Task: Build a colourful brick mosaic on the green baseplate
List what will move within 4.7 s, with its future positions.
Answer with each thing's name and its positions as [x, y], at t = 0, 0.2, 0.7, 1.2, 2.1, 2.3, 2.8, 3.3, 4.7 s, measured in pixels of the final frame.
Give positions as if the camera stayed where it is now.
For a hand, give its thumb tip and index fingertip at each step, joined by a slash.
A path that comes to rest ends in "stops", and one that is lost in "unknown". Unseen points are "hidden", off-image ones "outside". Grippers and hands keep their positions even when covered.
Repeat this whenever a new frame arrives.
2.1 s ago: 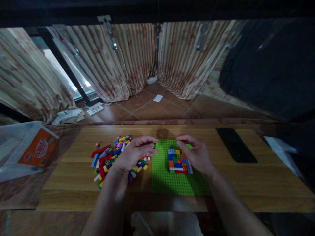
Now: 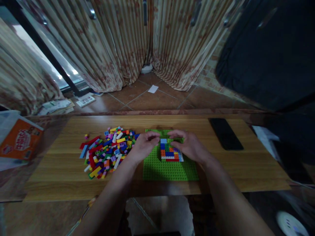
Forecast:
small lime green brick: [170, 141] [169, 142] [167, 146] [165, 145] [165, 147] [165, 146] stops
left hand: [161, 139]/[162, 137] [161, 140]/[162, 138] [161, 143]/[163, 141] stops
right hand: [172, 143]/[167, 135] [171, 145]/[168, 137] [169, 148]/[165, 142] [167, 146]/[164, 142] [169, 146]/[164, 140] [169, 146]/[163, 140] [168, 146]/[163, 142] [168, 146]/[162, 141] [168, 145]/[163, 139]

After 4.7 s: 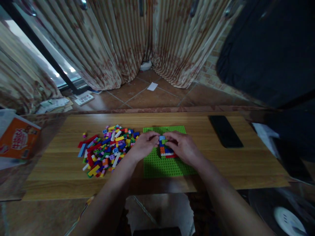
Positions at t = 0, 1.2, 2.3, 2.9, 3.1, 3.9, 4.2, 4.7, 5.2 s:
small white brick: hidden hidden hidden hidden [131, 135] [162, 143] [162, 145] [161, 144] [164, 144]
left hand: [160, 138]/[163, 140] [134, 130]/[139, 129] [116, 137]/[116, 135] [116, 131]/[116, 136] [130, 136]/[128, 143] [156, 146]/[160, 146] [157, 147]/[161, 145] [161, 145]/[155, 138] [160, 146]/[157, 140]
right hand: [167, 143]/[161, 137] [164, 155]/[161, 135] [161, 156]/[161, 137] [163, 152]/[161, 137] [171, 139]/[168, 132] [180, 139]/[175, 133] [176, 142]/[172, 136] [169, 146]/[163, 138] [167, 147]/[160, 139]

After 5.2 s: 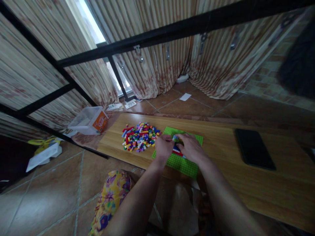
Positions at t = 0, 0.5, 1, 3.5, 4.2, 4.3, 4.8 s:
green baseplate with brick mosaic: [180, 150] [180, 151] [186, 155] [176, 145] stops
red brick: hidden hidden hidden [135, 128] [139, 121] [150, 124] [177, 138]
left hand: [172, 142]/[172, 138] [167, 156]/[168, 147] [179, 159]/[181, 147] [128, 131]/[130, 129] [139, 121]/[139, 117] [148, 123]/[149, 119] [176, 133]/[177, 132]
right hand: [178, 144]/[174, 137] [190, 140]/[186, 135] [193, 143]/[193, 147] [188, 143]/[189, 145] [191, 136]/[191, 140] [195, 132]/[195, 135] [177, 140]/[176, 137]

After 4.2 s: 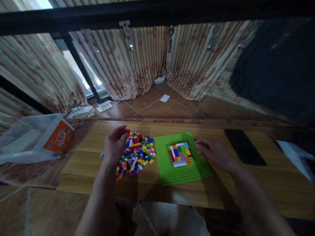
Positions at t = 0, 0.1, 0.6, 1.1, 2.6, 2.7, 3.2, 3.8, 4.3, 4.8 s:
green baseplate with brick mosaic: [181, 157] [181, 157] [181, 157] [182, 157] [181, 157] [181, 157] [181, 157] [189, 154] [191, 161] [180, 161]
red brick: [127, 132] [143, 134] [182, 148] [198, 144] [190, 152] [189, 152] [189, 152] [179, 147] stops
left hand: [130, 133]/[128, 127] [145, 136]/[143, 129] [184, 145]/[183, 143] [181, 149]/[176, 137] [180, 169]/[183, 143] [179, 169]/[183, 144] [180, 169]/[183, 144] [197, 161]/[183, 140] [185, 158]/[177, 144] [145, 137]/[146, 134]
right hand: [196, 145]/[193, 148] [200, 140]/[197, 142] [186, 154]/[182, 149] [197, 147]/[194, 146] [187, 147]/[190, 154] [186, 147]/[191, 155] [186, 146]/[191, 156] [200, 137]/[198, 147] [191, 141]/[191, 150] [181, 145]/[182, 149]

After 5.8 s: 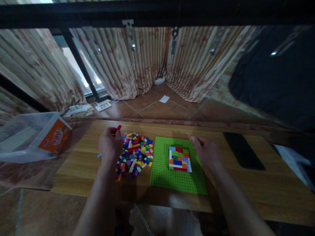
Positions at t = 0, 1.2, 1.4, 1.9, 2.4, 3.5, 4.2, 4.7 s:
long red brick: [118, 129] [185, 154] [185, 154] [184, 155] stops
left hand: [119, 132]/[119, 132] [173, 146]/[172, 144] [172, 146]/[171, 143] [181, 150]/[172, 142] [181, 151]/[174, 143] [170, 144]/[172, 141] [134, 128]/[134, 126] [112, 130]/[112, 128]
right hand: [192, 137]/[189, 143] [184, 160]/[181, 148] [183, 160]/[182, 147] [183, 160]/[181, 148] [183, 160]/[181, 148] [191, 146]/[186, 143] [166, 154]/[163, 154] [132, 179]/[126, 172]

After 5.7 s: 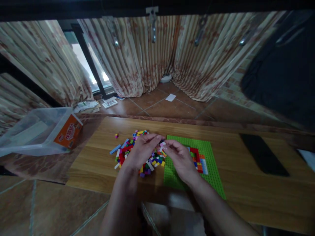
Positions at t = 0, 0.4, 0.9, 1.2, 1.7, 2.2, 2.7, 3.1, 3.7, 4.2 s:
small white brick piece: [163, 143] [160, 142] [163, 143] [161, 142] [163, 143] [162, 143] [156, 147] [157, 146] [160, 147] [160, 145]
left hand: [164, 137]/[165, 141] [161, 137]/[160, 141] [163, 143]/[163, 146] [166, 145]/[163, 147] [169, 146]/[164, 149] [166, 145]/[163, 146] [156, 149]/[156, 149] [160, 147]/[163, 144] [164, 145]/[163, 145] [165, 143]/[164, 140]
right hand: [162, 147]/[161, 146] [160, 149]/[160, 145] [165, 144]/[164, 143] [165, 146]/[163, 145] [166, 144]/[165, 147] [166, 143]/[165, 146] [162, 155]/[155, 144] [161, 151]/[157, 141] [163, 149]/[162, 152] [162, 150]/[160, 142]

